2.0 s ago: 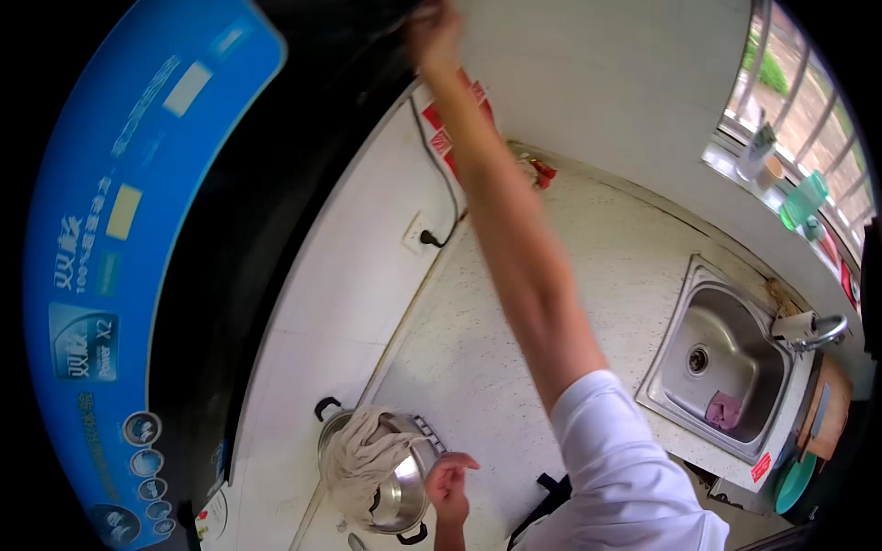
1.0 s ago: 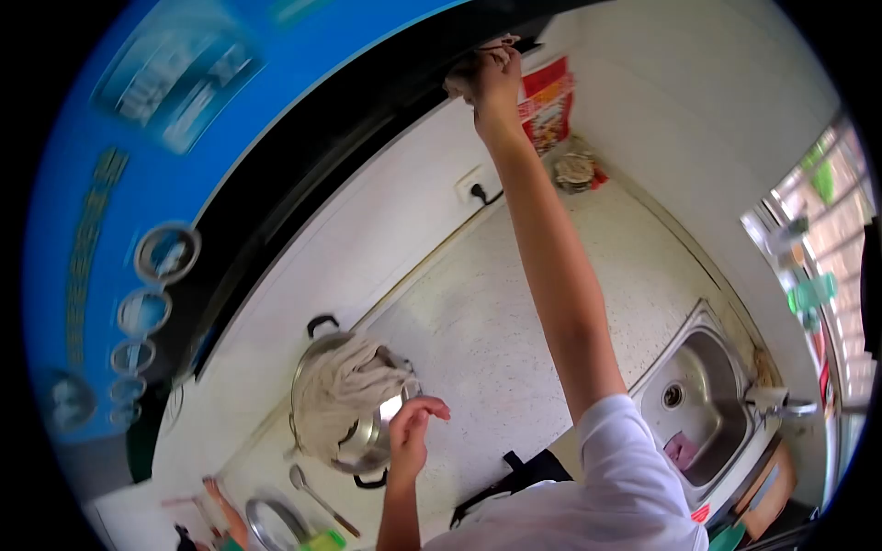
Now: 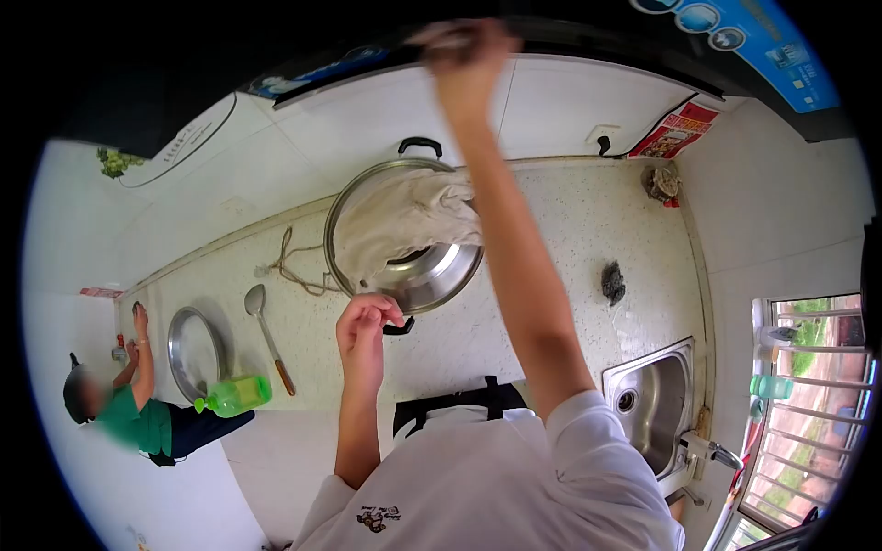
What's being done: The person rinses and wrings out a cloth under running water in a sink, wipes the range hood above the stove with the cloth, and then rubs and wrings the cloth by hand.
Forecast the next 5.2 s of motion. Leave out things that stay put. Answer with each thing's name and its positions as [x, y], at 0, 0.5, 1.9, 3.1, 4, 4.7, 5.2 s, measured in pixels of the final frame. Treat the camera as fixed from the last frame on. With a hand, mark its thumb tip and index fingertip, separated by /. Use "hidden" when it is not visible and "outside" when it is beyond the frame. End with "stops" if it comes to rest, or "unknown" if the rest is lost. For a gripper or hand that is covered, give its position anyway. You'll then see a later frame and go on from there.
beige cleaning cloth with red stripe: [452, 40] [469, 39] [455, 102] [444, 88] [503, 227] [507, 233] [506, 244]
left hand: [374, 309]/[388, 307] [301, 369]/[315, 364] [318, 309]/[328, 301] [304, 329]/[309, 322] [312, 87]/[313, 89] [308, 87]/[308, 93] [309, 95]/[306, 98]
right hand: [436, 46]/[443, 29] [474, 38]/[471, 32] [471, 79]/[455, 66] [455, 72]/[440, 61] [514, 224]/[509, 212] [517, 228]/[513, 214] [519, 236]/[512, 224]

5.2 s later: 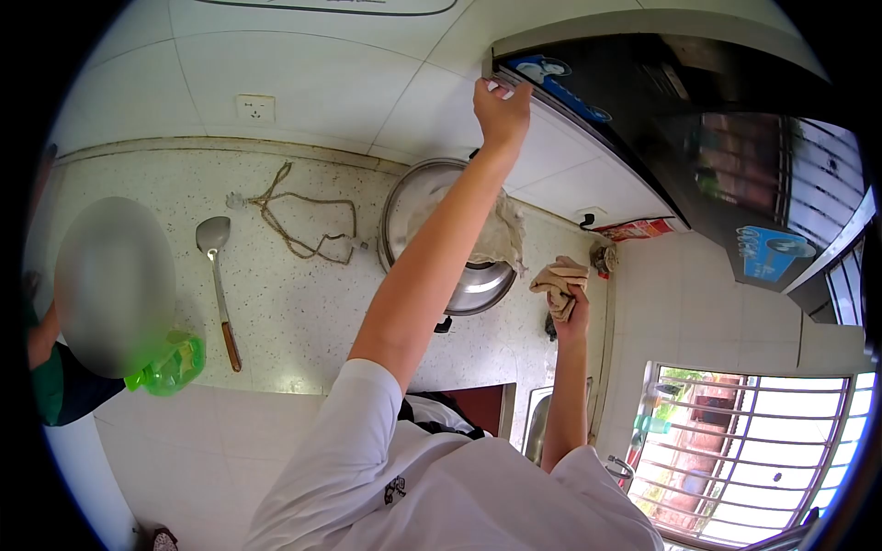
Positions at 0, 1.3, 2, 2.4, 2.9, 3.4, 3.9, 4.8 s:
beige cleaning cloth with red stripe: [558, 284] [554, 290] [555, 292] [554, 293] [552, 301] [576, 281] [539, 309] [553, 506]
left hand: [521, 87]/[499, 78] [526, 93]/[503, 82] [523, 85]/[500, 71] [521, 80]/[496, 68] [510, 88]/[489, 68] [474, 144]/[465, 106] [409, 374]/[414, 286] outside
right hand: [573, 283]/[567, 271] [567, 290]/[562, 279] [568, 292]/[563, 279] [566, 295]/[561, 283] [565, 301]/[559, 289] [589, 292]/[585, 272] [580, 312]/[564, 274] [585, 498]/[565, 476]

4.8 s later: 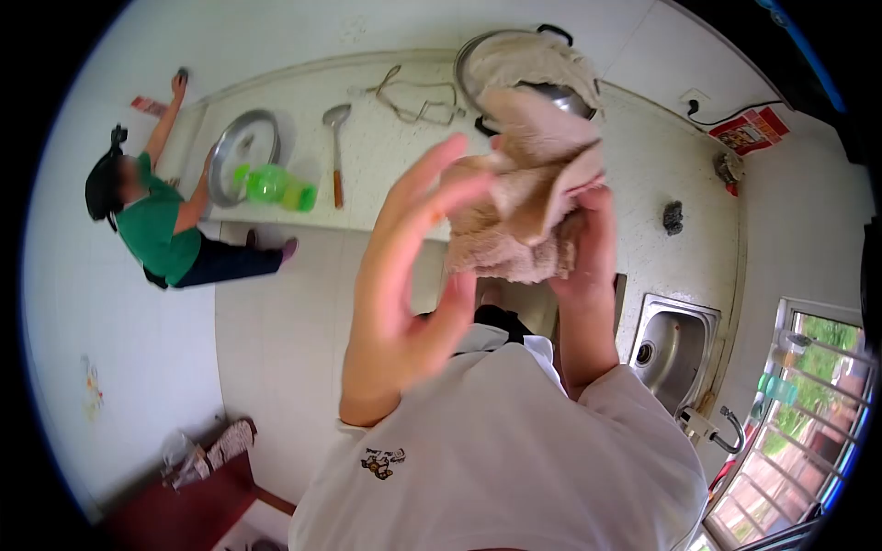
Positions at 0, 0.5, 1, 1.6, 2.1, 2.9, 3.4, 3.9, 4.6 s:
beige cleaning cloth with red stripe: [526, 193] [474, 361] [297, 438] [294, 477] [347, 446] [287, 438] [273, 429] [344, 363] [472, 173]
left hand: [487, 277]/[484, 182] outside [273, 473]/[243, 435] [307, 512]/[284, 466] [348, 495]/[345, 466] [262, 468]/[293, 437] [243, 441]/[274, 415] [242, 372]/[289, 346] [464, 206]/[478, 150]
right hand: [578, 180]/[530, 130] [544, 390]/[491, 267] [301, 468]/[307, 393] [307, 471]/[263, 478] [354, 440]/[323, 438] [287, 418]/[285, 408] [267, 408]/[270, 401] [356, 362]/[343, 292] [460, 169]/[479, 152]

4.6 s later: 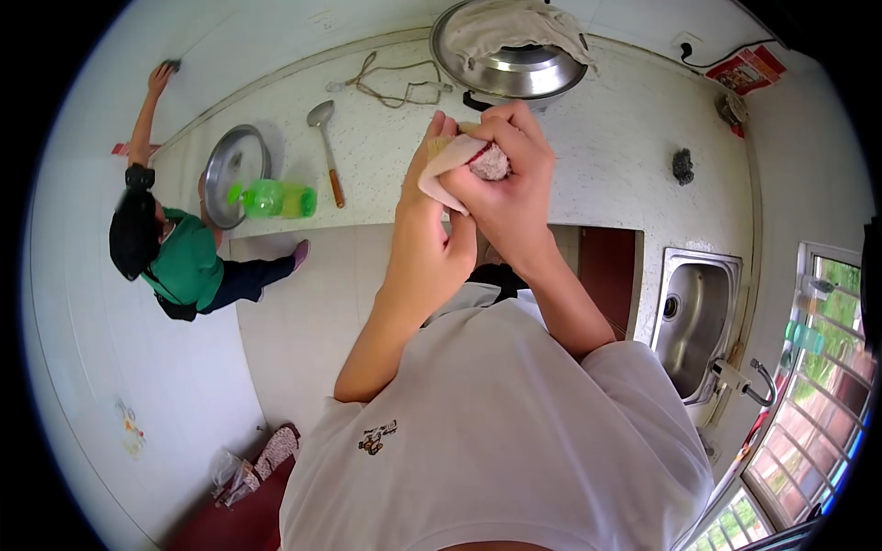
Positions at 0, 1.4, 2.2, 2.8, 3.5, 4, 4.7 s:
beige cleaning cloth with red stripe: [464, 165] [343, 37] outside stops
left hand: [463, 201]/[467, 139] [336, 34]/[355, 25] outside outside stops
right hand: [451, 163]/[469, 141] [362, 78]/[355, 37] [466, 82]/[466, 83] [459, 91]/[457, 100] outside outside outside

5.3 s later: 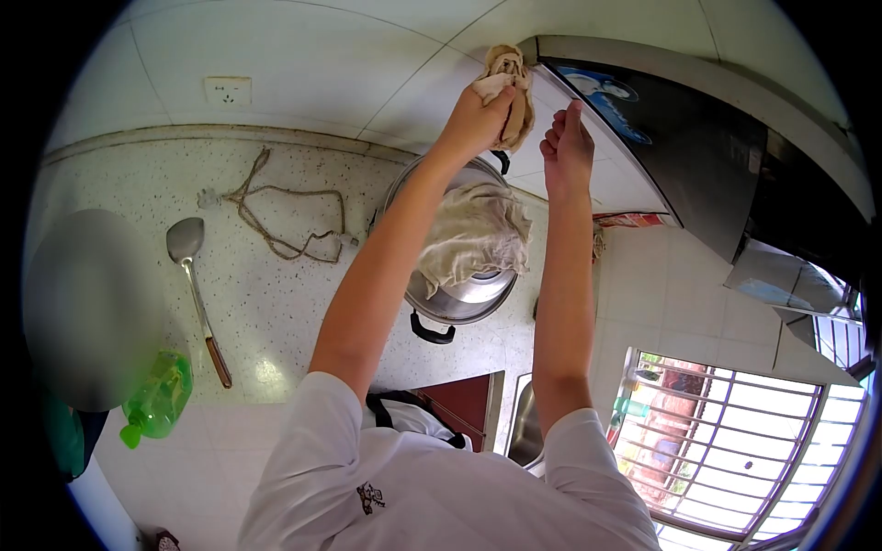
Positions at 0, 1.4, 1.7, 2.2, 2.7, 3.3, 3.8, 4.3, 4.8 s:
beige cleaning cloth with red stripe: [507, 92] [521, 356] [577, 392] [619, 374] [616, 366] [613, 383] [610, 381] [605, 382] [603, 379]
left hand: [514, 87]/[516, 93] [556, 386]/[558, 345] [578, 387]/[585, 361] [609, 372]/[618, 360] [601, 377]/[610, 350] [619, 138]/[597, 126] [617, 137]/[604, 126] [612, 133]/[604, 122] [607, 135]/[603, 128]
right hand: [578, 102]/[558, 119] [529, 375]/[493, 342] [592, 414]/[579, 378] [633, 392]/[619, 365] [622, 373]/[616, 357] [624, 393]/[617, 374] [621, 390]/[615, 374] [618, 390]/[610, 374] [615, 388]/[608, 373]

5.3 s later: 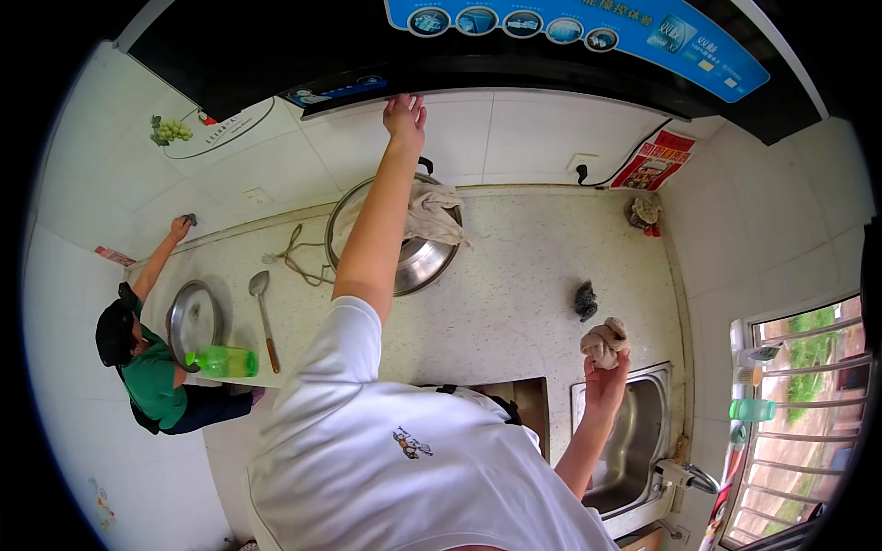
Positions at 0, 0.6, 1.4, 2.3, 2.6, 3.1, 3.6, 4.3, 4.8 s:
beige cleaning cloth with red stripe: [604, 342] [603, 342] [608, 348] [596, 339] [592, 339] [574, 333] [411, 319] [420, 307] [439, 79]
left hand: [402, 93]/[404, 92] [407, 92]/[396, 95] [409, 91]/[396, 92] [409, 92]/[394, 94] [411, 90]/[398, 92] [445, 135]/[445, 127] [404, 338]/[401, 326] [399, 332]/[398, 311] [406, 308]/[407, 286]
right hand: [625, 351]/[616, 336] [626, 349]/[616, 335] [629, 355]/[620, 340] [618, 350]/[611, 334] [614, 348]/[606, 335] [598, 343]/[591, 325] [408, 332]/[418, 300] [417, 318]/[423, 285] [435, 84]/[455, 76]

